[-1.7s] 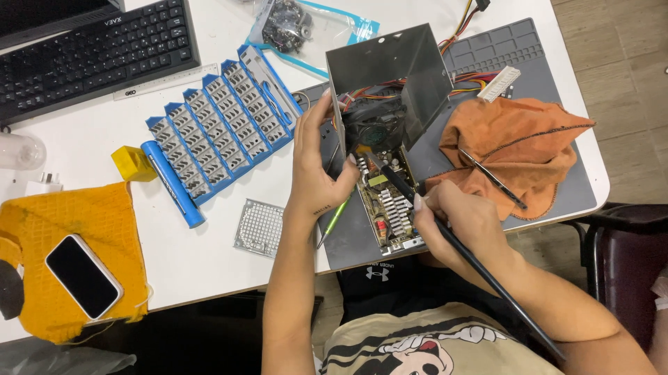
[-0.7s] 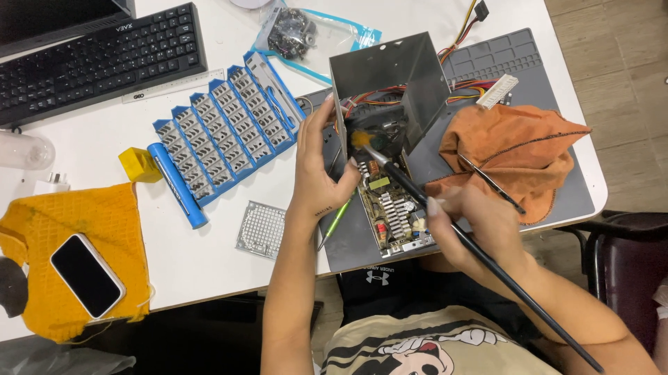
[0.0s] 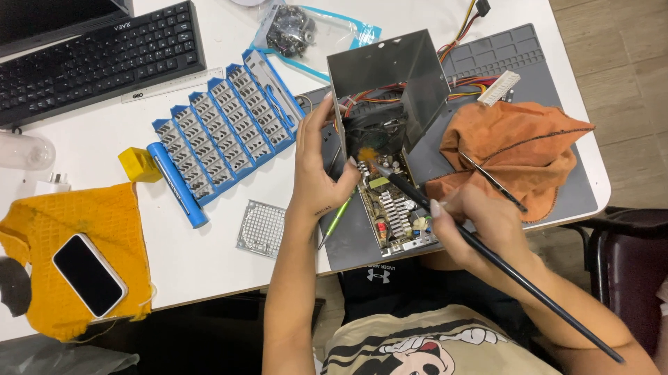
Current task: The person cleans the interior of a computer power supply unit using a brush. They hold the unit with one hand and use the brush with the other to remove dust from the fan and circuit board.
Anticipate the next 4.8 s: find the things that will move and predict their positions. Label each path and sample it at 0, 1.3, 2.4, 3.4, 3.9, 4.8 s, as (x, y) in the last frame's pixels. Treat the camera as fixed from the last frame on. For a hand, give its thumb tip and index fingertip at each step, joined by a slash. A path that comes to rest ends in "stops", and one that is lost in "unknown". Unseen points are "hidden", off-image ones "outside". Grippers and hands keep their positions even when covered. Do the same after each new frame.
long black-handled paintbrush: (484, 251) (475, 275) (442, 258) (467, 257) (471, 261) (463, 246)
right hand: (434, 206)/(446, 222) (418, 219)/(427, 230) (415, 217)/(422, 229) (422, 215)/(431, 230) (429, 214)/(437, 231) (419, 211)/(427, 222)

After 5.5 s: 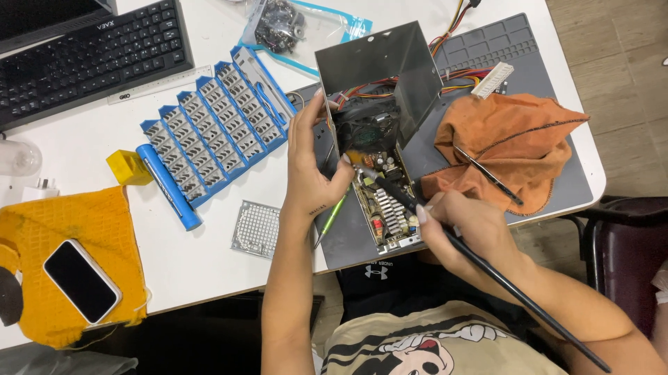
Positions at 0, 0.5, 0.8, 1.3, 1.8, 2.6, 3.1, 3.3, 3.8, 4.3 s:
long black-handled paintbrush: (473, 258) (438, 260) (434, 255) (457, 269) (450, 262) (451, 248) (461, 250) (492, 266) (462, 253) (456, 254)
right hand: (418, 214)/(426, 227) (406, 228)/(418, 234) (405, 228)/(413, 230) (428, 240)/(423, 239) (438, 244)/(423, 252) (435, 233)/(420, 234) (423, 227)/(423, 220) (439, 226)/(435, 234) (442, 228)/(441, 226) (431, 222)/(431, 219)

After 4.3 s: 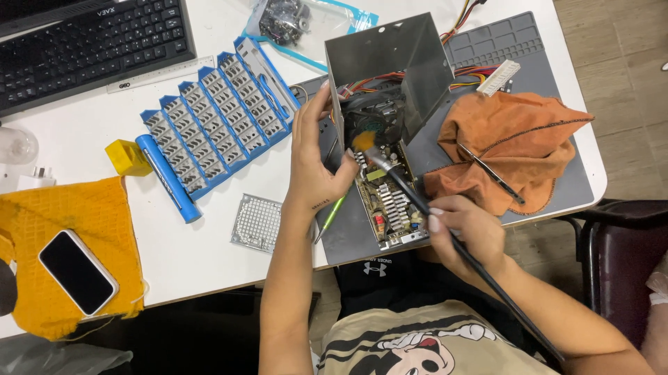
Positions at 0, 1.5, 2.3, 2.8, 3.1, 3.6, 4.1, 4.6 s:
long black-handled paintbrush: (459, 249) (478, 245) (471, 250) (468, 234) (466, 235) (477, 217) (475, 216) (473, 213)
right hand: (434, 217)/(434, 214) (439, 203)/(444, 210) (438, 199)/(443, 209) (451, 194)/(453, 210) (450, 198)/(463, 205) (458, 184)/(473, 201) (467, 188)/(484, 201) (464, 185)/(460, 206)

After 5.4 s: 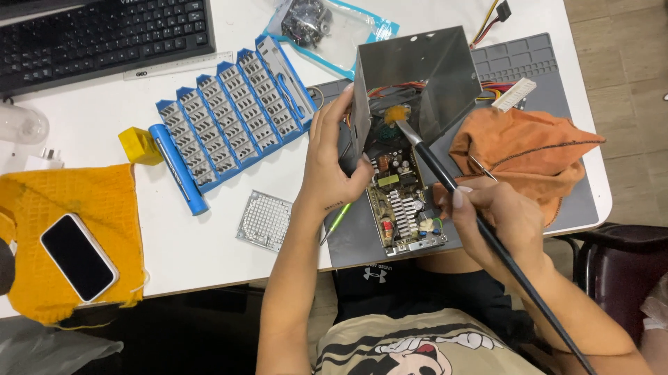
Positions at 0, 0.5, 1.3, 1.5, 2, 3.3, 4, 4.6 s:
long black-handled paintbrush: (490, 239) (465, 245) (462, 252) (474, 237) (476, 239) (471, 243) (485, 239) (526, 264)
left hand: (360, 159)/(348, 86) (366, 156)/(353, 85) (365, 158)/(352, 85) (366, 159)/(353, 85) (365, 157)/(355, 84) (369, 158)/(357, 85) (370, 160)/(361, 91) (377, 157)/(363, 96)
right hand: (450, 194)/(457, 197) (425, 205)/(431, 203) (423, 206)/(427, 208) (429, 201)/(436, 200) (430, 203)/(435, 204) (429, 205)/(433, 207) (436, 201)/(438, 202) (467, 214)/(465, 220)

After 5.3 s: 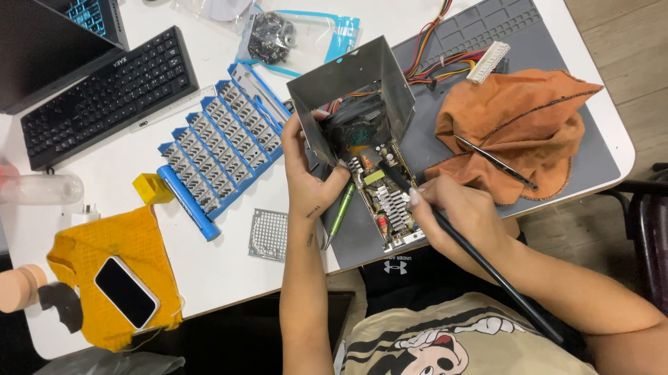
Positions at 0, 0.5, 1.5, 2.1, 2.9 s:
long black-handled paintbrush: (462, 244) (445, 250) (446, 229) (434, 228) (440, 211)
left hand: (342, 166)/(311, 109) (338, 157)/(301, 108) (346, 164)/(308, 116) (353, 156)/(311, 115) (352, 156)/(310, 116)
right hand: (413, 197)/(421, 206) (401, 205)/(408, 211) (410, 203)/(428, 203) (413, 206)/(418, 205) (407, 191)/(414, 189)

